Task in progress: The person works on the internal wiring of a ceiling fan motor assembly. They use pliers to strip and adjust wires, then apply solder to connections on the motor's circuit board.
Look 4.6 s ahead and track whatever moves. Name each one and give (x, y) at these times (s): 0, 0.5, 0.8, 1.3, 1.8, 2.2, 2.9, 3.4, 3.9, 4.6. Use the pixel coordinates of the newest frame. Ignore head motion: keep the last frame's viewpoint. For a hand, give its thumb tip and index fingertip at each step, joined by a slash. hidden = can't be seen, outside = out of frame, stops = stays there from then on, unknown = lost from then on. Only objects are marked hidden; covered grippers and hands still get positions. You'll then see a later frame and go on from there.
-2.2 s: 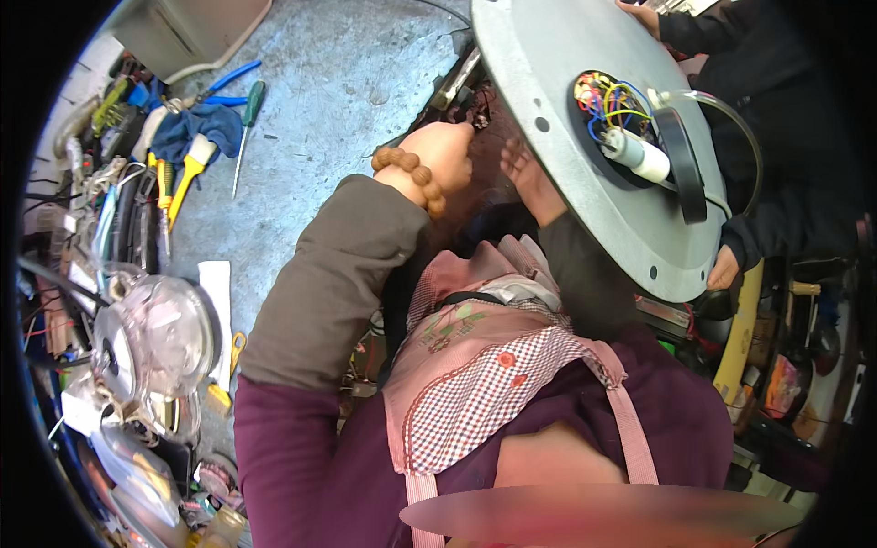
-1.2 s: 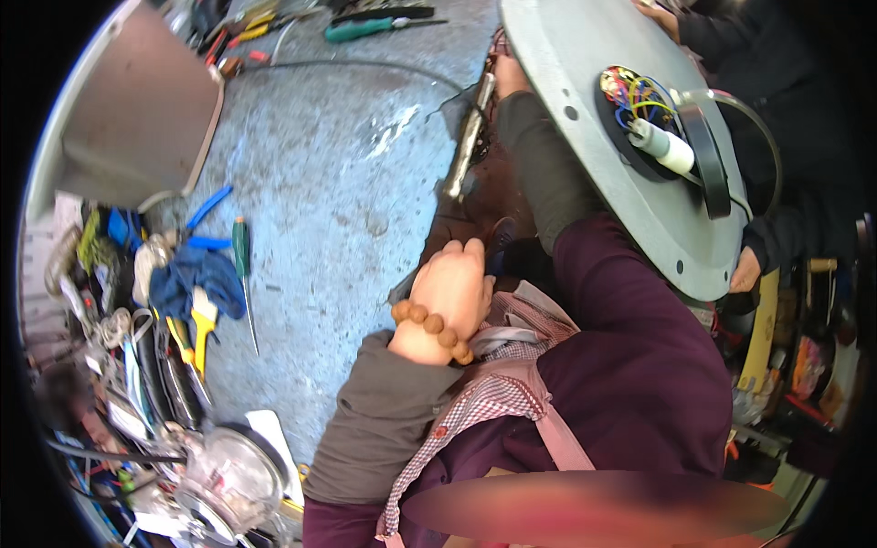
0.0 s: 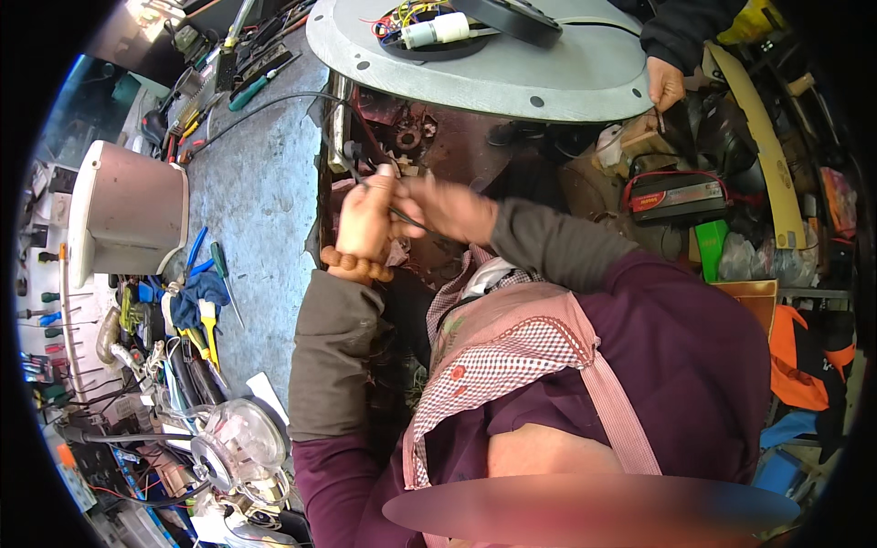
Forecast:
black power cord with plug: (391, 203) (438, 204) (412, 213) (439, 197) (389, 225) (391, 186) hidden hidden hidden (370, 170)
left hand: (386, 167)/(404, 189) (459, 233)/(461, 242) (417, 191)/(422, 202) (451, 228)/(450, 235) (375, 171)/(382, 182) (383, 174)/(380, 178) (388, 188)/(384, 188) (388, 186)/(383, 186) (388, 185)/(385, 186) (377, 192)/(373, 195)
right hand: (421, 172)/(389, 200) (465, 124)/(453, 138) (424, 258)/(420, 260) (458, 126)/(452, 136) (417, 285)/(414, 279) (409, 123)/(400, 128) (460, 159)/(463, 164) (388, 91)/(377, 94) (384, 87)/(378, 93) (384, 149)/(382, 146)

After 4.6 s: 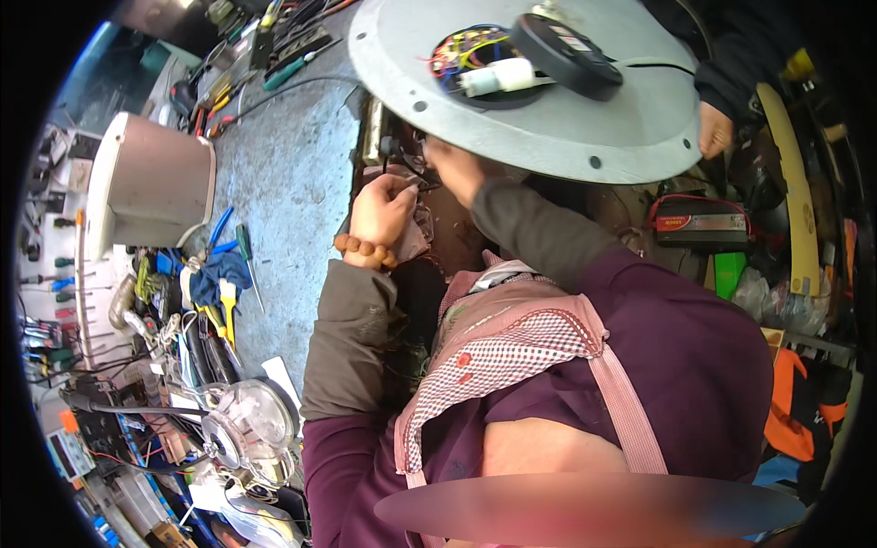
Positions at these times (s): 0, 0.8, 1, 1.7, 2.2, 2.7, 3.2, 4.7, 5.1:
large round grey metal plate: (528, 68) (530, 118) (510, 153) (480, 173) (468, 178) (440, 212) stops
round black plastic cover: (569, 56) (569, 56) (569, 56) (569, 56) (569, 56) (569, 56) (421, 179) (463, 167) (447, 160)
small white and silver cylindrical motor: (497, 78) (497, 78) (497, 78) (497, 78) (345, 238) (357, 229) stops
left hand: (413, 189)/(408, 190) (375, 196)/(388, 170) (349, 245)/(358, 219) (332, 318)/(339, 322) (364, 241)/(327, 205) (375, 245)/(339, 217) (363, 248)/(337, 226) (334, 258)/(332, 228) (336, 258)/(339, 223)
right hand: (424, 144)/(423, 141) (669, 209)/(642, 167) (637, 264)/(608, 220) (547, 305)/(519, 296) (526, 298)/(504, 295) (576, 330)/(552, 310) (436, 250)/(404, 202) (458, 256)/(472, 189) (454, 220)/(453, 164)

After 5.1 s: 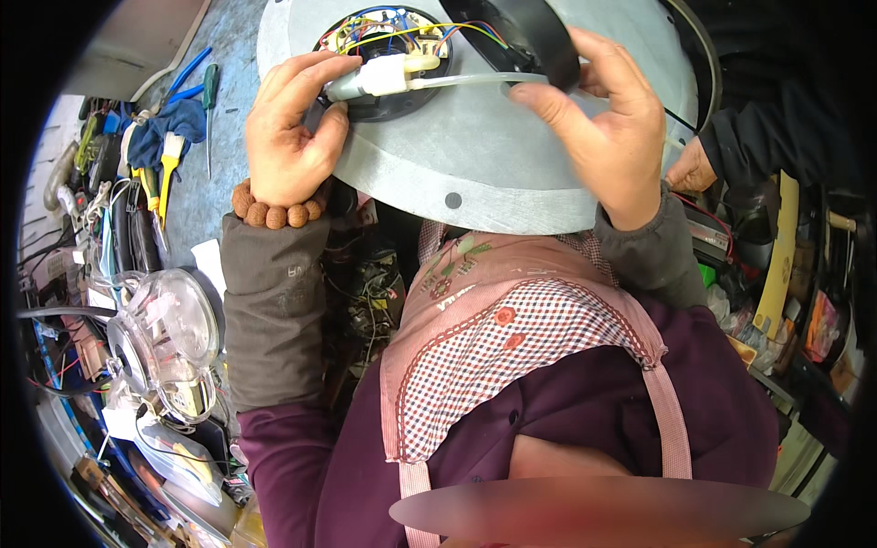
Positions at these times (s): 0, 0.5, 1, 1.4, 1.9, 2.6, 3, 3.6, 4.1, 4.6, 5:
round black plastic cover: (518, 37) (520, 52) (520, 52) (520, 52) (520, 52) (536, 54) (509, 63) (480, 68) (471, 60) (513, 36) (529, 34)
small white and silver cylindrical motor: (369, 79) (375, 86) (379, 85) (380, 82) (380, 76) (396, 71) (400, 71) (396, 69) (404, 65) stops
left hand: (329, 111)/(353, 63) (350, 104)/(368, 73) (345, 101)/(369, 68) (346, 101)/(368, 68) (340, 98)/(348, 67) (348, 96)/(355, 66) (350, 92)/(357, 67) (355, 87)/(360, 66) stops
right hand: (520, 96)/(547, 33) (513, 176)/(518, 144) (447, 134)/(434, 80) (449, 124)/(434, 92) (452, 145)/(420, 96) (542, 135)/(549, 63) (536, 127)/(528, 57) (532, 123)/(523, 55) (481, 120)/outside (544, 106)/outside (567, 97)/(512, 9)

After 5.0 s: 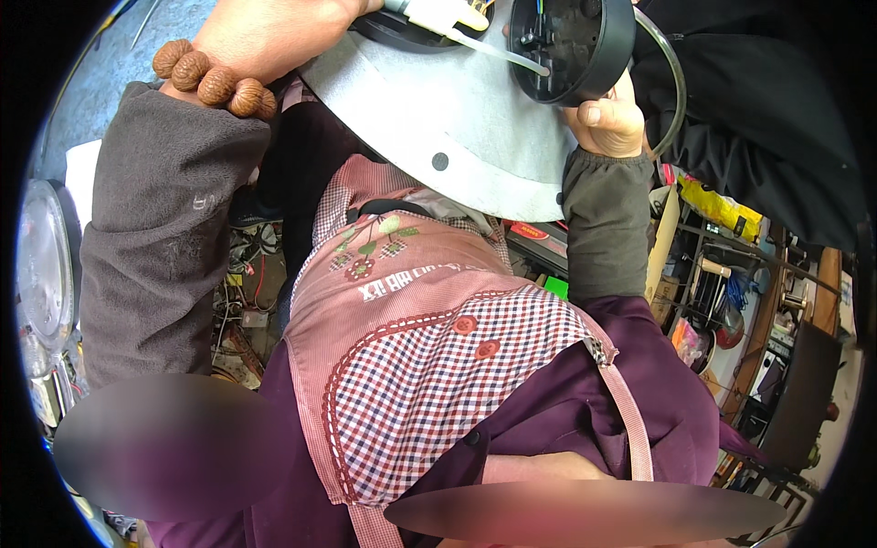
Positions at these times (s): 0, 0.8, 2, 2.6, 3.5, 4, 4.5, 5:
round black plastic cover: (571, 45) (562, 42) (543, 33) (526, 33) (520, 28) stops
small white and silver cylindrical motor: (423, 8) (408, 9) (396, 8) (398, 11) (382, 3) stops
left hand: outside outside (351, 8)/outside (355, 15)/outside (352, 13)/(365, 4) (348, 4)/(360, 0) (355, 14)/(364, 10) (248, 8)/outside
right hand: (581, 110)/(560, 18) (560, 119)/(554, 4) (546, 133)/outside (494, 118)/(556, 8) (391, 244)/(378, 193) (355, 272)/(330, 236) (355, 272)/(334, 241) (367, 326)/(349, 309)

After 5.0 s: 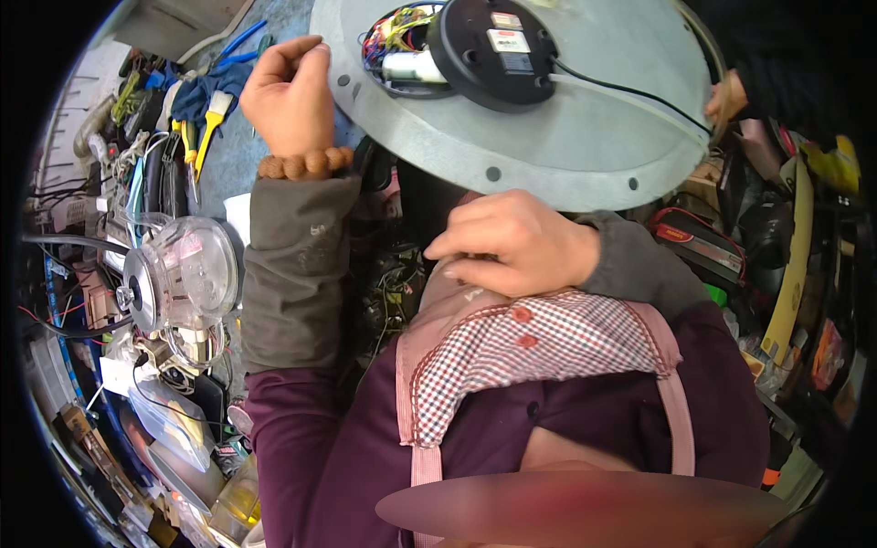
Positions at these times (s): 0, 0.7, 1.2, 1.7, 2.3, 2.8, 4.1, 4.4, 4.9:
round black plastic cover: (496, 52) (496, 52) (496, 52) (496, 52) (496, 52) hidden (529, 35) (544, 7) (553, 14)
small white and silver cylindrical motor: (411, 67) (411, 67) (411, 67) (411, 67) (404, 57) (409, 67) (405, 42) (371, 36) (381, 40)
left hand: (323, 101)/(321, 94) (358, 71)/(360, 69) (375, 84)/(375, 73) (374, 84)/(373, 74) (370, 59)/(369, 43) (380, 75)/(381, 58) (365, 32)/(390, 42) (329, 23)/(371, 29) (399, 1)/(387, 13)
right hand: (454, 302)/(436, 287) (459, 260)/(439, 246) (458, 263)/(436, 248) (469, 252)/(450, 239) (419, 60)/(399, 35) (417, 68)/(405, 50) (463, 10)/outside outside outside

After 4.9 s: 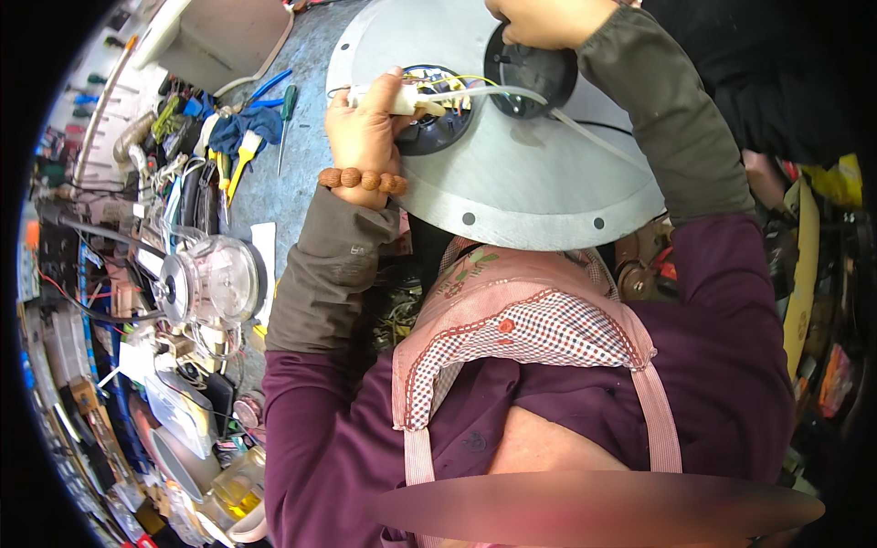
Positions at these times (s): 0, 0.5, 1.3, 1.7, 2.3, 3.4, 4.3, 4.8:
round black plastic cover: (530, 70) (530, 100) stops
small white and silver cylindrical motor: (382, 99) (398, 100) (408, 95) (407, 102) (438, 80) (402, 99) stops
blue-handled cutting pliers: (266, 95) (266, 95) (266, 95) (266, 95) (256, 98) (388, 65) (383, 78) (379, 84)
left hand: (393, 68)/(386, 75) (416, 93)/(405, 85) (423, 85)/(413, 93) (421, 91)/(414, 88) (424, 83)/(417, 88) (411, 76)/(403, 84) (400, 76)/(404, 86) (399, 78)/(404, 87)
right hand: (510, 14)/(494, 1) (365, 63)/(357, 57) (381, 74)/(378, 60) (348, 63)/(347, 54) (280, 102)/(283, 86) (417, 57)/(394, 39) (407, 73)/(409, 58) (404, 74)/(401, 60)

